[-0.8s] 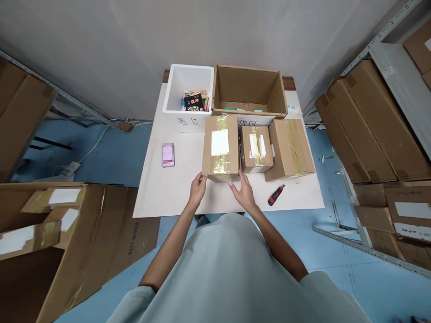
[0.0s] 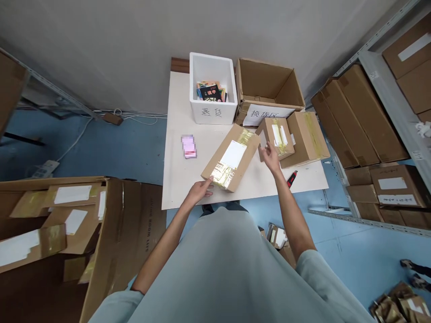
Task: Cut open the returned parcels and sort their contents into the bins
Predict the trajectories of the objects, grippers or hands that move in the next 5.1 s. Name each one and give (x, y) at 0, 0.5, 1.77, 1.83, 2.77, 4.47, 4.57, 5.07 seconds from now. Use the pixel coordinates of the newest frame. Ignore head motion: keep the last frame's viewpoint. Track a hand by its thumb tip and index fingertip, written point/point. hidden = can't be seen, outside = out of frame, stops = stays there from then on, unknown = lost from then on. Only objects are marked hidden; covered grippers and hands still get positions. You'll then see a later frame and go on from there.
long taped cardboard parcel with white labels: (232, 159) (230, 165) (234, 169) (235, 168) (239, 164) (232, 169) stops
left hand: (215, 176)/(214, 185) (205, 172)/(204, 180) (209, 176)/(207, 179) (207, 177)/(207, 181) (206, 170)/(202, 168) unknown
right hand: (260, 146)/(264, 141) (263, 152)/(262, 149) (262, 168)/(255, 166) (264, 169)/(256, 168) (271, 163)/(269, 162) (261, 172)/(255, 170) (263, 176)/(257, 174) (261, 186)/(258, 184)

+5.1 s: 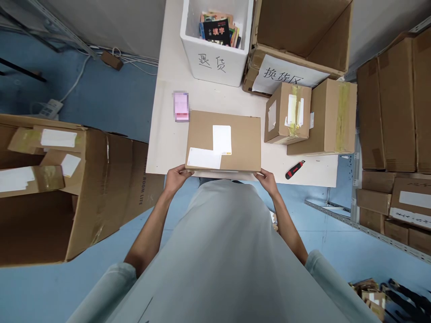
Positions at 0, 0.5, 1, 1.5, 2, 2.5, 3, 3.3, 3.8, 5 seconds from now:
long taped cardboard parcel with white labels: (224, 143) (225, 141) (225, 144) (241, 142) (223, 143) (193, 142) (199, 140) (225, 159) (223, 162) (215, 146)
left hand: (197, 170)/(194, 166) (182, 141)/(182, 137) (186, 146)/(180, 138) (233, 169)/(226, 143) (192, 151)/(187, 141) (143, 141)/(144, 144) (164, 143)/(160, 145) (190, 161)/(183, 159) (182, 161)/(179, 160) (275, 130)/(269, 121)
right hand: (253, 172)/(251, 169) (266, 149)/(267, 146) (266, 151)/(267, 148) (289, 154)/(283, 156) (265, 150)/(264, 148) (200, 141)/(209, 138) (239, 137)/(241, 136) (266, 162)/(268, 163) (263, 168)/(265, 167) (344, 135)/(332, 133)

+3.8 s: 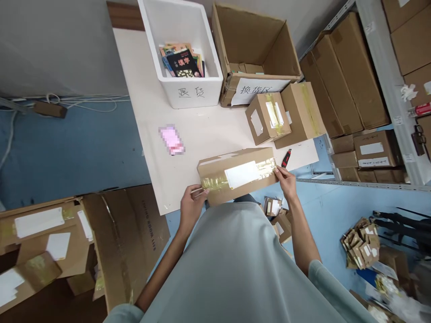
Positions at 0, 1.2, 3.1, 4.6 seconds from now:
long taped cardboard parcel with white labels: (238, 175) (227, 165) (228, 164) (229, 162)
red and black utility knife: (286, 159) (286, 159) (284, 167) (209, 168)
left hand: (209, 189)/(201, 188) (264, 132)/(255, 126) (209, 170)/(199, 164) (213, 174)/(204, 163)
right hand: (274, 168)/(271, 166) (315, 120)/(305, 120) (283, 159)/(282, 162) (212, 168)/(207, 166)

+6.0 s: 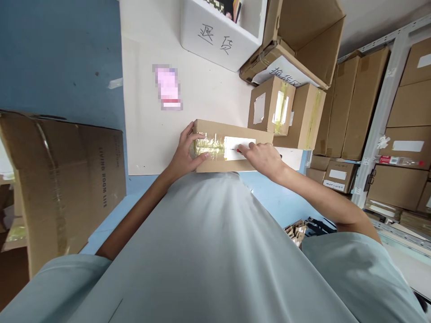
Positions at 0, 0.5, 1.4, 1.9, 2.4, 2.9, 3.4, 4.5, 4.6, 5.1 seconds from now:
long taped cardboard parcel with white labels: (232, 147) (233, 148) (236, 150) (230, 149) (218, 154) (237, 152) hidden (247, 155) (247, 155) (247, 160)
red and black utility knife: (242, 150) (274, 153) (278, 153) (270, 156) (261, 149) (283, 153) (294, 158) (224, 166) (221, 163) (224, 185)
right hand: (250, 152)/(241, 148) (275, 154)/(272, 150) (284, 152)/(273, 152) (271, 154)/(262, 153) (261, 146)/(254, 148) (282, 152)/(274, 153) (292, 156)/(287, 153) (223, 173)/(223, 155) (222, 175)/(223, 156) (232, 198)/(226, 176)

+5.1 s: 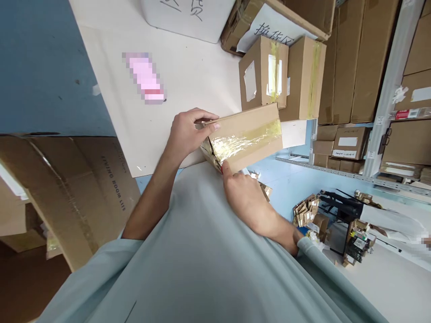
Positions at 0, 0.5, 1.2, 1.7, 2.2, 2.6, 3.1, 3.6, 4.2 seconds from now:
long taped cardboard parcel with white labels: (242, 139) (246, 136) (215, 127) (227, 127) (223, 125) (218, 125) (220, 124) (222, 125) (232, 123)
red and black utility knife: (223, 170) (241, 171) (263, 134) (270, 131) (261, 129) (259, 130) (263, 130) (259, 121) (280, 135)
left hand: (218, 125)/(219, 120) (216, 123)/(215, 118) (199, 121)/(162, 87) (258, 122)/(258, 120) (257, 122)/(257, 120) (256, 122)/(257, 119) (258, 123)/(258, 121) (255, 122)/(258, 120) (226, 124)/(217, 106)
right hand: (233, 182)/(223, 160) (242, 168)/(234, 160) (263, 132)/(257, 135) (270, 132)/(262, 130) (263, 131)/(256, 124) (263, 137)/(260, 125) (266, 134)/(263, 123) (267, 128)/(258, 123) (275, 132)/(270, 138)

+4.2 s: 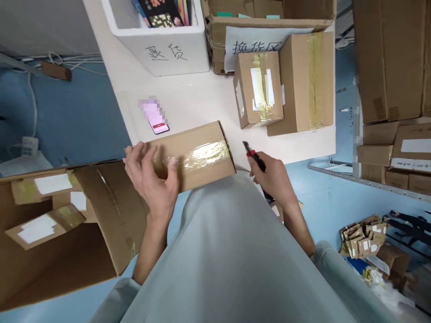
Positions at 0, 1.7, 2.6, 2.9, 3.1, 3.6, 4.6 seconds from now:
long taped cardboard parcel with white labels: (189, 157) (214, 160) (203, 164) (201, 162) (202, 164) (203, 161) (211, 156)
red and black utility knife: (257, 160) (267, 150) (190, 171) (186, 172) (186, 172) (220, 156) (275, 146)
left hand: (178, 160)/(166, 146) (165, 166)/(174, 152) (183, 179)/(185, 162) (181, 178)/(184, 162) (181, 179)/(183, 163) (176, 178)/(181, 162) (179, 151)/(169, 160)
right hand: (248, 158)/(246, 163) (260, 151)/(261, 145) (191, 172)/(189, 167) (191, 172)/(188, 168) (192, 172)/(189, 169) (231, 158)/(225, 155) (268, 151)/(255, 148)

